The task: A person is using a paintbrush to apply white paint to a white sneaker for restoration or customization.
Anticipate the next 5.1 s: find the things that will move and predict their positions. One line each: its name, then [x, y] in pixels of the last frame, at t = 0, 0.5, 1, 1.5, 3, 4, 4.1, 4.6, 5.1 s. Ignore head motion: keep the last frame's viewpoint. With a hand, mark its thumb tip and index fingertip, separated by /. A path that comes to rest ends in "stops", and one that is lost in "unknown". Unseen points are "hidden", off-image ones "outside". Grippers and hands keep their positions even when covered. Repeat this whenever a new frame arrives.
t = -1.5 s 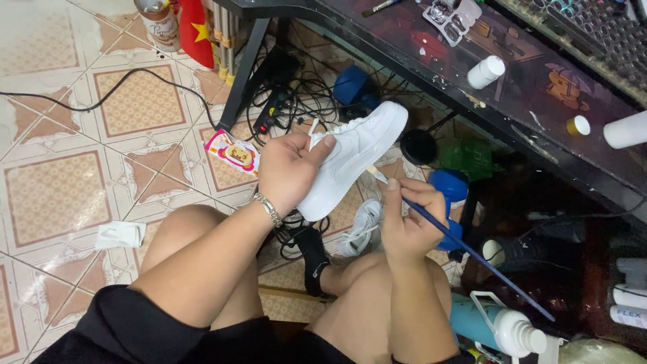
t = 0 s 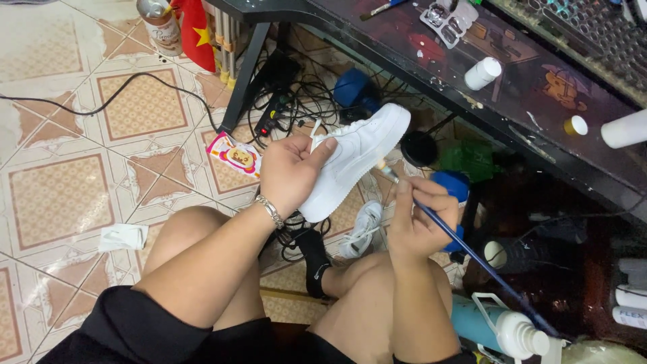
long blue paintbrush: [466, 248] [462, 240] [460, 238] [459, 242] [441, 251] [445, 256] [425, 260] [420, 260] [410, 258]
left hand: [322, 140]/[318, 161] [323, 138]/[318, 160] [322, 137]/[318, 160] [323, 136]/[318, 160] [322, 134]/[317, 159] [326, 143]/[316, 169] stops
right hand: [403, 181]/[414, 199] [390, 183]/[396, 200] [387, 186]/[396, 202] [384, 187]/[394, 203] [379, 189]/[387, 207] [397, 180]/[393, 196] [379, 191]/[375, 204] [362, 197]/[360, 208] [353, 200]/[353, 212]

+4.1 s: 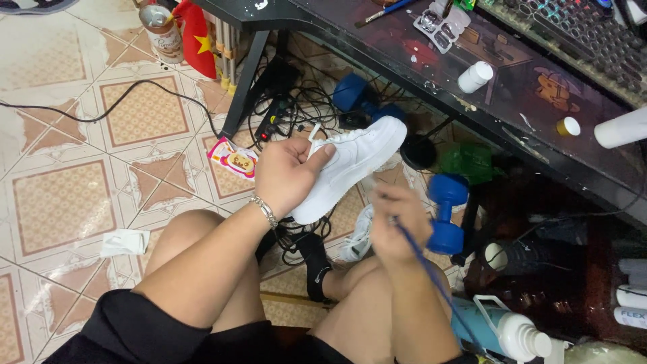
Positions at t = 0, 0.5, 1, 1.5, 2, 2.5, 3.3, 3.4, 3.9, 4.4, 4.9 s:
white sneaker: [348, 165] [349, 170] [347, 170] [347, 171] [348, 170] [349, 170] [358, 181] [358, 184] [353, 186] [361, 192] [347, 176]
long blue paintbrush: [423, 260] [418, 260] [408, 257] [417, 255] [436, 257] [446, 249] [632, 177] outside outside outside [553, 211]
left hand: [324, 146]/[314, 171] [327, 150]/[313, 176] [327, 149]/[313, 174] [327, 150]/[314, 175] [327, 149]/[315, 174] [328, 148]/[315, 173] [351, 172]/[338, 176] [347, 180]/[329, 182] [336, 187]/[325, 186] [357, 171]/[345, 187] [333, 158]/[322, 169]
right hand: [376, 192]/[373, 205] [360, 198]/[359, 209] [351, 201]/[352, 213] [357, 199]/[357, 211] [381, 186]/[377, 198] [403, 176]/[400, 190] [573, 116]/[597, 134] [587, 73]/[619, 73] [535, 52]/[558, 35] [569, 44]/[590, 41] [493, 161]/[505, 176]

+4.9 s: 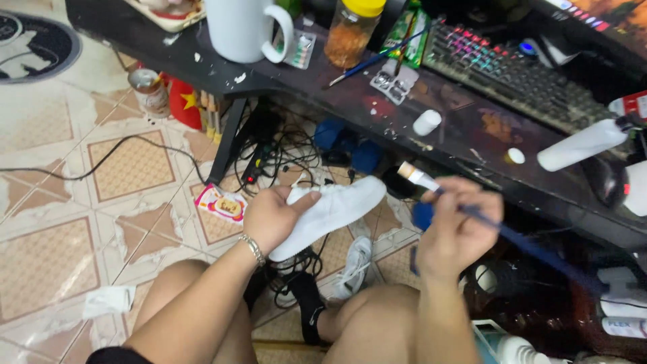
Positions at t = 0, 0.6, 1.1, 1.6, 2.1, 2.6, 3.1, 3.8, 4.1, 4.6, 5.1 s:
long blue paintbrush: [503, 231] [458, 253] [430, 281] [411, 287] [447, 273] [451, 275] [453, 273] [432, 281] [454, 270] [459, 271] [582, 165]
left hand: [313, 198]/[303, 208] [308, 192]/[296, 202] [308, 190]/[297, 202] [315, 194]/[300, 205] [315, 196]/[299, 208] [313, 193]/[298, 207] [313, 196]/[297, 208] [309, 192]/[297, 204] [305, 191]/[296, 202] [303, 189]/[295, 201] [312, 191]/[289, 218]
right hand: [448, 191]/[461, 202] [386, 214]/[398, 227] [355, 225]/[361, 242] [349, 227]/[353, 245] [372, 220]/[377, 234] [377, 218]/[383, 235] [377, 218]/[380, 233] [379, 220]/[381, 237] [391, 217]/[397, 229] [393, 218]/[402, 233] [516, 127]/[555, 131]

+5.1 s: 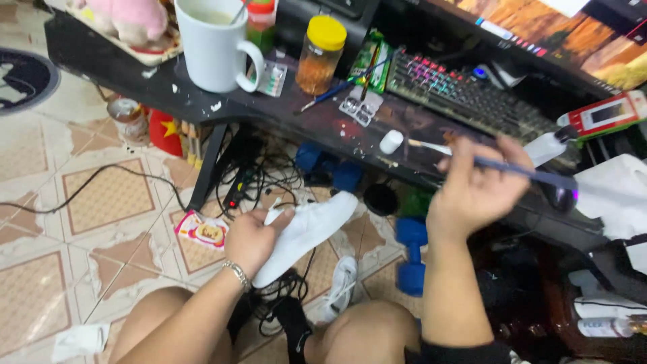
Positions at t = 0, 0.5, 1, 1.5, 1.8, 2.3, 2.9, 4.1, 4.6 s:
white sneaker: [301, 234] [303, 231] [302, 232] [306, 225] [307, 225] [307, 225] [306, 222] stops
long blue paintbrush: [526, 173] [522, 113] [527, 132] [444, 238] [434, 234] [436, 249] [435, 258] [424, 267] [415, 271]
left hand: [291, 210]/[268, 238] [287, 213]/[282, 230] [285, 212]/[281, 228] [284, 209]/[278, 223] [283, 209]/[279, 225] [281, 208]/[278, 226] [278, 206]/[277, 222] stops
right hand: [468, 142]/[501, 145] [427, 114]/[453, 102] [458, 112]/[481, 112] [397, 209]/[409, 220] [377, 208]/[390, 219] [374, 214]/[385, 225] [369, 217]/[378, 234] [358, 224]/[365, 239] [349, 226]/[355, 240]

